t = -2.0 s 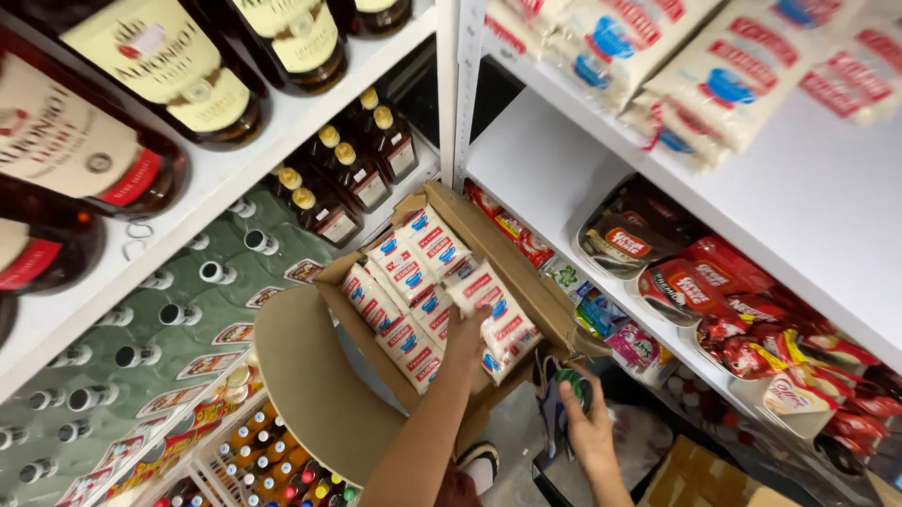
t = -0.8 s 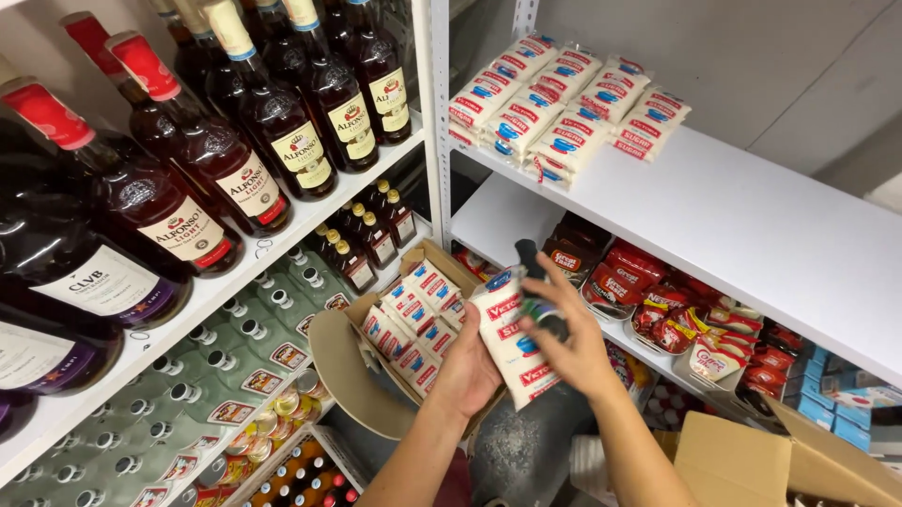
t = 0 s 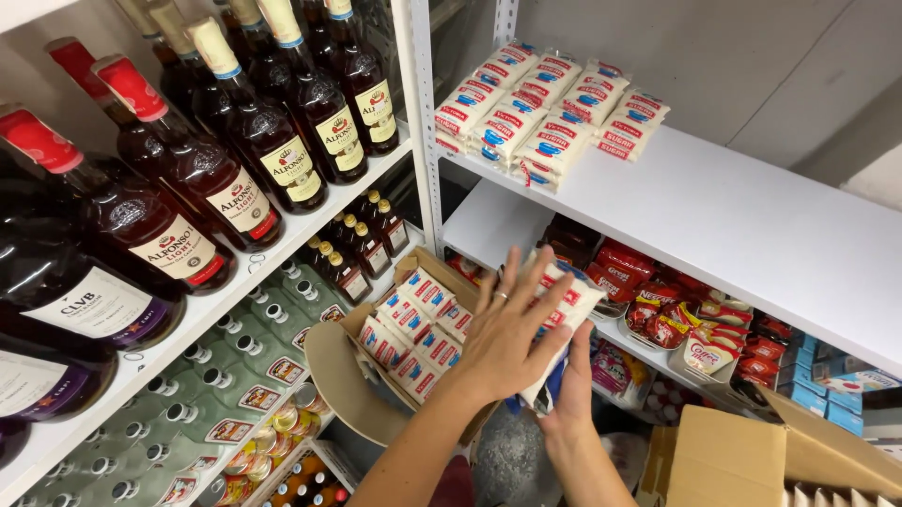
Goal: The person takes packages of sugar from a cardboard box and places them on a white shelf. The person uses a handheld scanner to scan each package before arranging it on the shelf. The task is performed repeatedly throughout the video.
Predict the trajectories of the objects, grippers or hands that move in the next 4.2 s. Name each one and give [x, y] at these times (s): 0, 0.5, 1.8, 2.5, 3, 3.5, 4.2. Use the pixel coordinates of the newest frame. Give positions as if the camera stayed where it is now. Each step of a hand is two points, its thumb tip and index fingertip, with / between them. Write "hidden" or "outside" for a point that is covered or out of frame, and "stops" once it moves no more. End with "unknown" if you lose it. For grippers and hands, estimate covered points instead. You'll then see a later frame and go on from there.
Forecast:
dark patterned cloth: [552, 380] [465, 359] [552, 314] [629, 279] [695, 217] stops
white Victoria sugar packet: [561, 321] [497, 303] [523, 298] [577, 268] [611, 190] [612, 174] [614, 160]
left hand: [568, 330]/[569, 275] [459, 318]/[473, 296] [496, 272]/[510, 241] [552, 297]/[555, 285] [598, 212]/[593, 206] [605, 186]/[599, 187] [608, 230]/[584, 192]
right hand: [591, 326]/[547, 301] [460, 416]/[442, 381] [560, 281]/[543, 268] [680, 272]/[651, 246] [656, 228]/[676, 206] stops

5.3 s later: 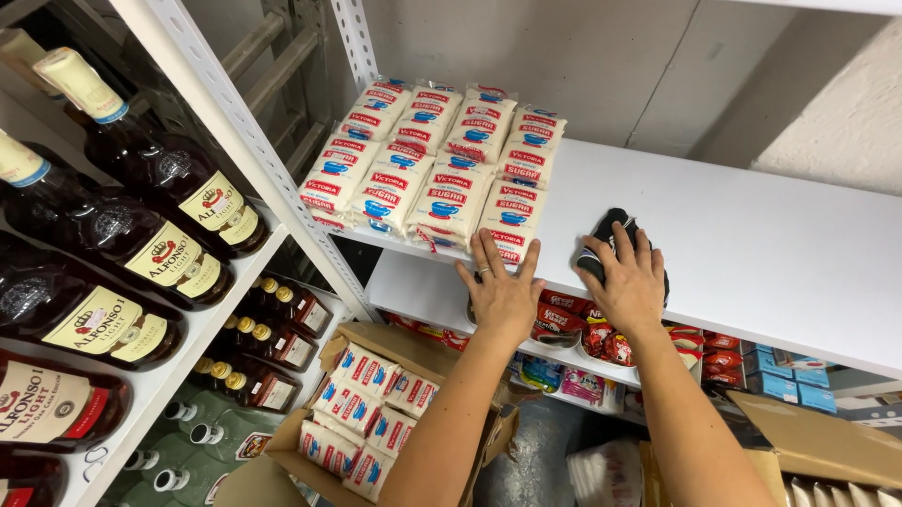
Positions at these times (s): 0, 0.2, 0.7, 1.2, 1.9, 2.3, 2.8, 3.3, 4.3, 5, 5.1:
dark patterned cloth: [612, 248] [613, 247] [564, 286] [500, 442] [471, 420] [481, 426] [498, 421] outside [527, 480] outside outside
white Victoria sugar packet: [366, 370] [366, 370] [366, 370] [366, 370] [352, 346] [345, 349] [356, 384] outside outside outside outside
left hand: [545, 276]/[536, 240] [544, 275]/[538, 239] [515, 359]/[522, 318] [462, 450]/[452, 436] [371, 358]/[361, 376] [375, 352]/[368, 365] [391, 403]/[391, 381] [376, 467]/[454, 426] outside/[436, 431] outside/[512, 471] outside/[449, 491]
right hand: [576, 272]/[587, 238] [579, 272]/[590, 237] [534, 334]/[540, 296] [497, 417]/[513, 403] [468, 394]/[485, 386] [477, 403]/[496, 395] [497, 399]/[499, 387] outside [522, 489]/[516, 409] [603, 502]/[522, 431] outside

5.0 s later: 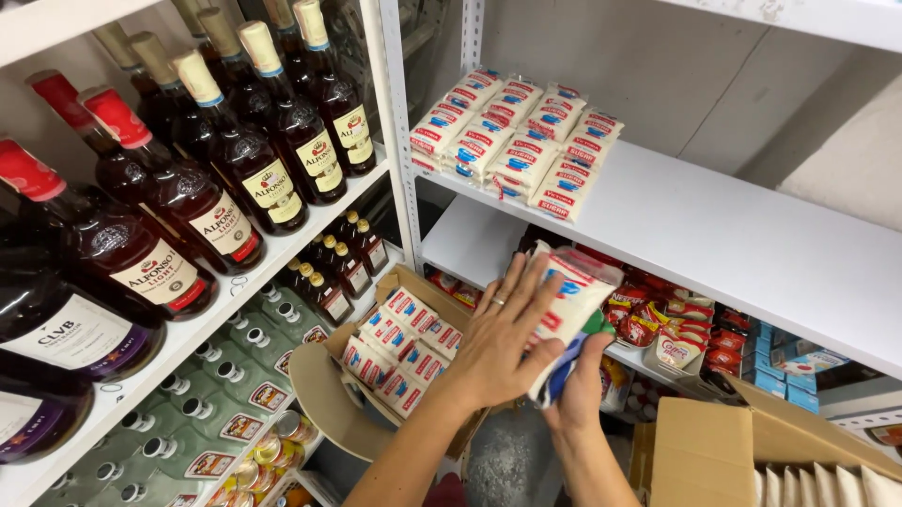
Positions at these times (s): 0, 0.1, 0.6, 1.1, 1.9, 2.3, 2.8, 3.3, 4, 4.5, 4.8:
dark patterned cloth: [575, 355] [556, 347] [471, 275] [445, 296] [584, 308] [589, 293] [649, 204] [648, 207] stops
white Victoria sugar packet: [567, 307] [530, 311] [481, 323] [474, 279] [552, 279] [541, 262] [562, 208] [578, 164] [577, 164] [573, 172] [570, 173]
left hand: [563, 346]/[561, 277] [535, 332]/[528, 262] [449, 306]/[488, 282] [437, 284]/[475, 258] [522, 266]/[504, 227] [520, 293]/[520, 281] [544, 234]/[541, 226] [572, 179]/[561, 180] [571, 176]/[560, 177] [547, 197]/[549, 197] [542, 207]/[542, 207]
right hand: [611, 333]/[560, 298] [563, 364]/[566, 301] [483, 343]/[461, 300] [429, 353]/[420, 304] [589, 286]/[566, 277] [606, 272]/[592, 261] [631, 212]/[646, 189] [619, 223]/[635, 200] stops

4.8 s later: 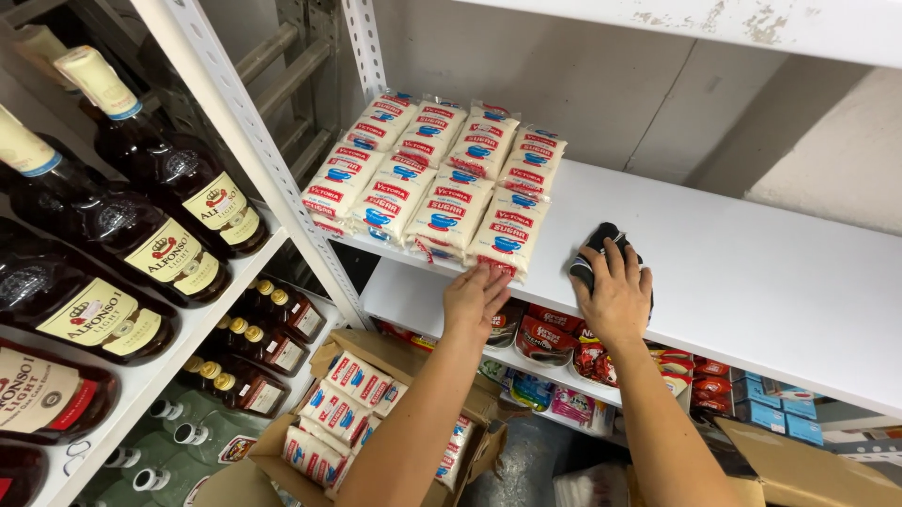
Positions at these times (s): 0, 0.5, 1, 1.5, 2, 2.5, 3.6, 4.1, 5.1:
dark patterned cloth: [600, 256] [601, 255] [603, 255] [606, 261] [478, 415] [445, 457] [484, 460] outside [530, 441]
white Victoria sugar packet: [369, 480] [369, 480] [369, 480] [369, 480] [369, 480] [379, 467] [358, 453] [387, 425] [442, 477]
left hand: [483, 266]/[484, 263] [486, 258]/[484, 263] [486, 259]/[485, 264] [483, 284]/[481, 290] [456, 424]/[459, 420] [415, 456]/[421, 454] [357, 456]/[352, 450] [327, 481]/[375, 422] [376, 451]/[407, 437]
right hand: [573, 279]/[585, 248] [573, 278]/[587, 248] [575, 278]/[588, 247] [577, 284]/[587, 253] [474, 408]/[483, 390] [438, 427]/[448, 423] [477, 429]/[485, 421] outside [504, 433]/[495, 390]

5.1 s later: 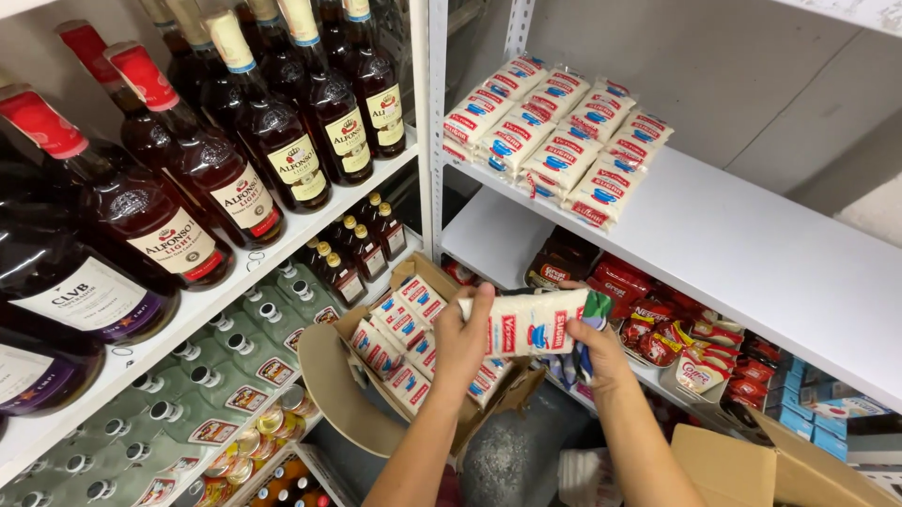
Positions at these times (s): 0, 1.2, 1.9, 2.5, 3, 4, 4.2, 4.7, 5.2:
dark patterned cloth: [584, 338] [515, 266] [498, 327] [542, 305] [503, 375] [532, 354] [555, 333] [686, 234] [680, 235]
white Victoria sugar packet: [524, 323] [494, 337] [478, 323] [528, 318] [528, 329] [514, 294] [513, 296] [566, 239] [617, 179]
left hand: [487, 286]/[498, 298] [460, 311]/[501, 304] [446, 299]/[490, 275] [506, 283]/[500, 264] [514, 263]/[499, 262] [519, 279]/[497, 263] [495, 295]/[494, 285] [528, 257]/[525, 252] [581, 203]/[571, 200]
right hand: [567, 323]/[561, 300] [497, 295]/[509, 243] [499, 407]/[487, 341] [551, 307]/[526, 285] [561, 313]/[518, 312] [542, 315]/[525, 311] [553, 303]/[538, 305] [668, 235]/[691, 217] [648, 247]/[672, 223]

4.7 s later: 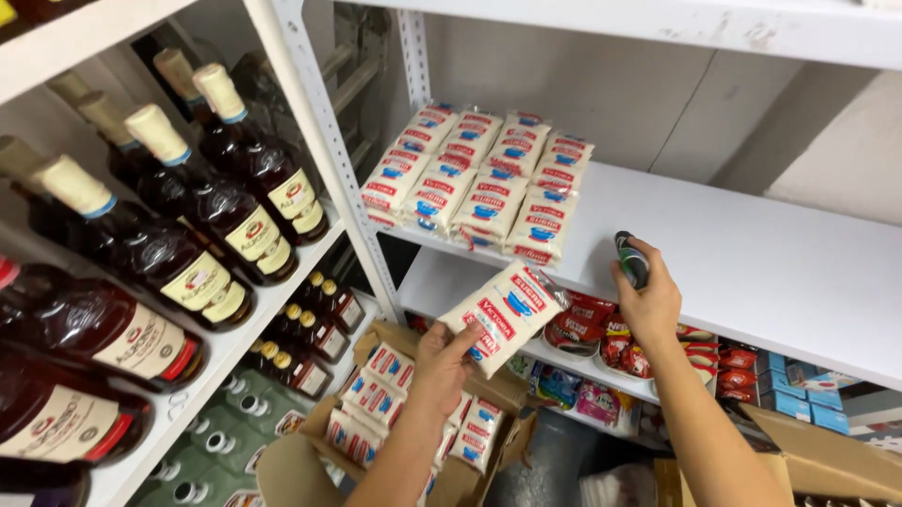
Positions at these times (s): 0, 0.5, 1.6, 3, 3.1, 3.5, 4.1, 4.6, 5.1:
dark patterned cloth: [633, 262] [629, 258] [630, 258] [628, 258] [627, 259] [555, 311] [479, 425] [498, 442] [524, 455]
white Victoria sugar packet: [503, 315] [542, 236] [555, 207] [542, 223] [542, 223] [542, 223] hidden hidden hidden
left hand: [477, 327]/[474, 318] [518, 256]/[509, 251] [532, 219]/[527, 216] [555, 271]/[559, 275] [549, 284]/[554, 287] [516, 355]/[522, 350] [452, 446]/[443, 450] [433, 432]/[419, 441] [431, 404]/[425, 405]
right hand: [615, 266]/[632, 243] [601, 277]/[617, 246] [604, 279]/[617, 248] [601, 277]/[616, 246] [601, 278]/[615, 246] [539, 329]/[549, 297] [474, 428]/[481, 410] [492, 444]/[507, 425] [514, 451]/[523, 434]

